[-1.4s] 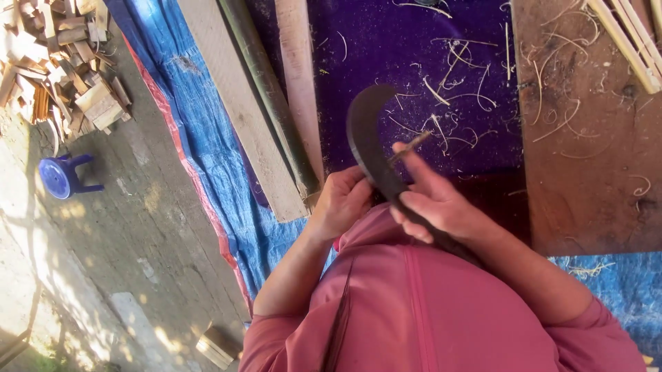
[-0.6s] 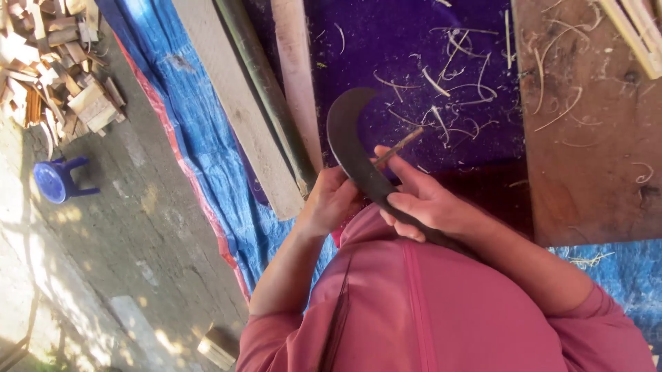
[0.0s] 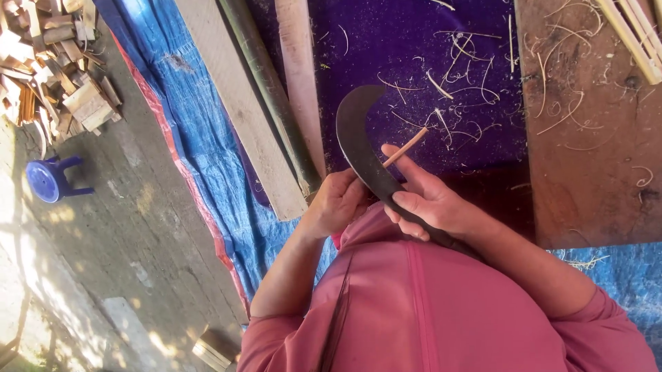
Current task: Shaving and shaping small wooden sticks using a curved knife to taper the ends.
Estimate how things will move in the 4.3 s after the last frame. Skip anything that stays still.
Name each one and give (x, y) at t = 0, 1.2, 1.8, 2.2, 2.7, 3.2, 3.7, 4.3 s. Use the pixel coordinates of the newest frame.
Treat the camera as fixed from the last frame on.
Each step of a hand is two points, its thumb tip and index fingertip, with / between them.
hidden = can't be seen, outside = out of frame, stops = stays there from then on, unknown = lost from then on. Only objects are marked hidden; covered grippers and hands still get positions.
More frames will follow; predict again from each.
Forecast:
curved dark knife: (381, 183) (372, 187) (405, 168) (459, 151) (438, 144) (376, 188) (389, 179) (413, 165)
small wooden stick: (391, 160) (380, 159) (371, 170) (351, 173) (364, 177) (381, 165) (386, 154) (369, 170)
left hand: (366, 177)/(371, 196) (361, 179)/(376, 180) (351, 186)/(367, 177) (335, 191)/(350, 180) (339, 198)/(355, 189) (362, 186)/(373, 184) (362, 183)/(372, 163) (359, 183)/(369, 171)
right hand: (394, 198)/(379, 149) (386, 203)/(379, 145) (415, 186)/(407, 130) (451, 162)/(444, 105) (443, 164)/(430, 128) (397, 201)/(380, 156) (404, 194)/(412, 128) (425, 185)/(416, 125)

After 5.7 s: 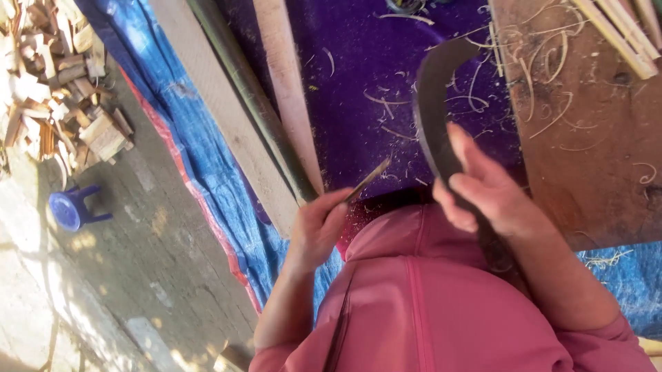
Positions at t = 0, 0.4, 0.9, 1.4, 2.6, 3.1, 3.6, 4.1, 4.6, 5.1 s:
curved dark knife: (447, 163) (402, 177) (374, 196) (395, 179) (379, 195) (386, 193) (434, 163) (383, 193) (455, 150) (429, 168)
small wooden stick: (361, 187) (377, 181) (383, 170) (387, 171) (387, 171) (385, 169) (358, 186) (388, 171) (344, 200) (373, 187)
left hand: (348, 205)/(362, 192) (363, 200)/(378, 191) (366, 192)/(381, 195) (366, 192)/(380, 192) (363, 199)/(376, 190) (361, 200)/(373, 193) (343, 211)/(356, 196) (367, 193)/(378, 193) (333, 216)/(348, 205) (354, 203)/(367, 190)
right hand: (447, 177)/(434, 119) (423, 190)/(409, 145) (390, 211)/(374, 159) (405, 194)/(379, 171) (398, 208)/(382, 152) (405, 207)/(389, 150) (437, 183)/(423, 128) (403, 203)/(382, 162) (449, 170)/(435, 123) (429, 184)/(419, 129)

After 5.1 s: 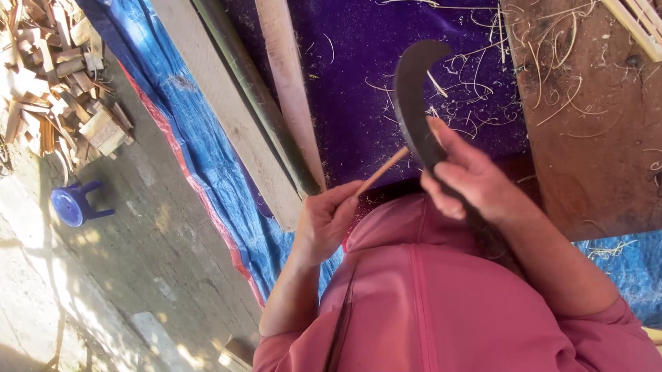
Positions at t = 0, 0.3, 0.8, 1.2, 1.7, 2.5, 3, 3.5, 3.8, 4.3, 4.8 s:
curved dark knife: (430, 156) (379, 189) (377, 187) (441, 144) (415, 161) (394, 178) (390, 179) (375, 195) (404, 174) (373, 196) (390, 176)
small wooden stick: (373, 178) (384, 166) (384, 160) (356, 179) (369, 174) (368, 168) (369, 171) (379, 170) (361, 196) (381, 170) (356, 178)
left hand: (354, 194)/(368, 181) (362, 187)/(376, 180) (362, 183)/(375, 174) (341, 198)/(352, 184) (354, 192)/(365, 180) (348, 194)/(363, 178) (348, 196)/(363, 179) (355, 194)/(374, 185) (333, 221)/(352, 210) (357, 189)/(371, 194) (341, 199)/(356, 189)
right hand: (430, 173)/(419, 116) (398, 199)/(378, 153) (398, 198)/(376, 156) (442, 162)/(429, 112) (425, 179)/(414, 120) (412, 194)/(408, 123) (404, 199)/(395, 136) (392, 207)/(367, 163) (427, 181)/(408, 146) (389, 209)/(364, 165) (403, 194)/(385, 133)

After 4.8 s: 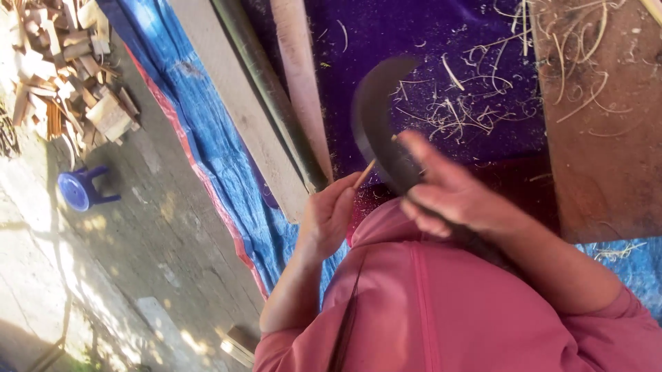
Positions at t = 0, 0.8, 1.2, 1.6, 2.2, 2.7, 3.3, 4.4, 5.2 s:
curved dark knife: (402, 173) (444, 143) (381, 184) (426, 158) (467, 141) (385, 187) (409, 173) (643, 97) (492, 109)
small wooden stick: (366, 173) (356, 178) (385, 164) (362, 170) (349, 188) (386, 171) (373, 180) (385, 133) (414, 125)
left hand: (349, 193)/(366, 184) (335, 194)/(354, 186) (361, 185)/(380, 180) (339, 196)/(360, 183) (331, 205)/(350, 193) (359, 194)/(378, 184) (351, 196)/(369, 187) (429, 143)/(429, 136) (422, 148)/(422, 116)
right hand: (415, 192)/(400, 128) (442, 164)/(432, 112) (396, 199)/(370, 170) (436, 180)/(423, 118) (459, 157)/(446, 109) (407, 198)/(381, 171) (428, 179)/(409, 132) (649, 108)/(588, 64) (505, 112)/(476, 52)

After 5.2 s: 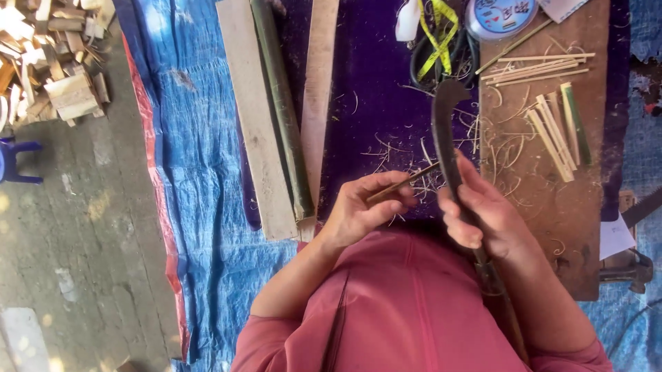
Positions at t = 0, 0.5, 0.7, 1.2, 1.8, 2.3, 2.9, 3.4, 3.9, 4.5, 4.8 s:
curved dark knife: (453, 186) (396, 209) (460, 188) (422, 202) (446, 195) (390, 218) (393, 224) (393, 215) (402, 212) (453, 195) (383, 216)
small wooden stick: (401, 184) (407, 184) (377, 204) (389, 201) (387, 203) (389, 174) (394, 205) (375, 192) (385, 191) (360, 206) (389, 191)
left hand: (405, 201)/(407, 180) (372, 202)/(379, 216) (348, 215)/(357, 231) (367, 214)/(378, 221) (354, 214)/(373, 217) (364, 191)/(375, 197) (360, 225)/(376, 218) (350, 216)/(362, 198) (360, 213)/(376, 202) (335, 222)/(355, 214) (367, 207)/(377, 215)
right hand: (461, 190)/(449, 149) (406, 221)/(391, 181) (454, 196)/(444, 158) (428, 214)/(411, 176) (447, 201)/(434, 166) (400, 229)/(391, 177) (403, 234)/(377, 204) (403, 224)/(400, 167) (409, 221)/(409, 165) (450, 197)/(439, 156) (394, 225)/(380, 180)

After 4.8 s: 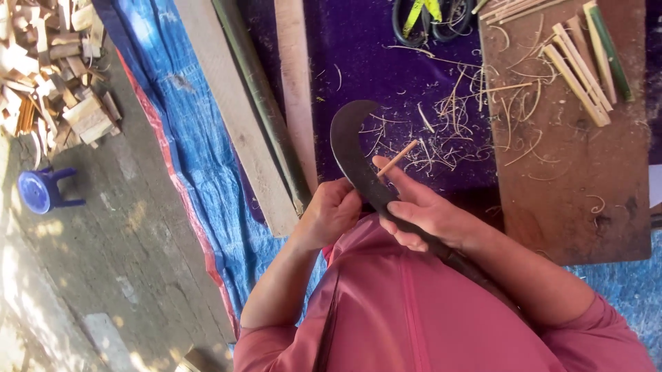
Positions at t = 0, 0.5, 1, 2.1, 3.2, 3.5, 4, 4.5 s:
curved dark knife: (380, 198) (386, 194) (394, 193) (404, 179) (428, 162) (380, 185) (367, 197) (374, 193)
small wooden stick: (386, 168) (373, 172) (370, 180) (361, 180) (356, 180) (369, 175) stops
left hand: (363, 189)/(377, 196) (354, 192)/(370, 182) (357, 192)/(371, 184) (342, 196)/(362, 184) (337, 200)/(357, 191) (346, 200)/(363, 194) (351, 192)/(368, 198) (356, 191)/(364, 205)
right hand: (393, 207)/(373, 158) (402, 199)/(384, 150) (408, 197)/(393, 150) (412, 188)/(399, 139) (428, 172)/(417, 129) (397, 191)/(378, 158) (386, 203)/(368, 168) (383, 203)/(364, 169)

